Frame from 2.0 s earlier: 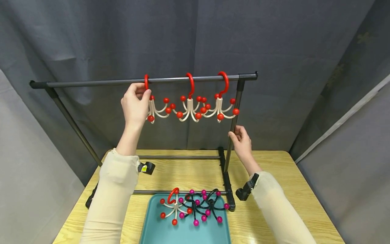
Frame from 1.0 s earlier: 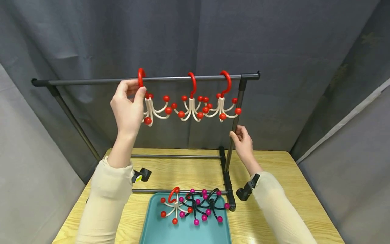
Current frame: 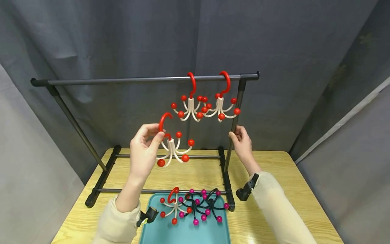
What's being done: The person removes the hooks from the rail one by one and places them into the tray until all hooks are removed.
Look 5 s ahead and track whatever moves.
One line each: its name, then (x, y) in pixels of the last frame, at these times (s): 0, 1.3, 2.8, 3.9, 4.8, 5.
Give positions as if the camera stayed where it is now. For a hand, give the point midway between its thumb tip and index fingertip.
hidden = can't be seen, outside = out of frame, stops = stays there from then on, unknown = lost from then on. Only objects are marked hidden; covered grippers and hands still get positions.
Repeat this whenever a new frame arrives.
white multi-arm hanger with red hook: (171, 144) (197, 199) (209, 226) stops
left hand: (171, 129) (203, 183) (212, 222) (204, 178) (185, 110) (188, 100)

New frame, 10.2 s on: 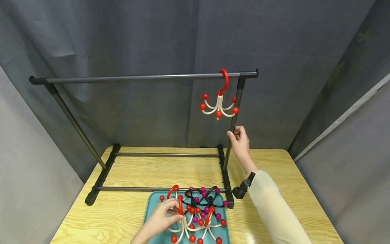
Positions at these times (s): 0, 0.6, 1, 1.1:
left hand: (189, 213) (189, 225) (187, 213) (188, 209)

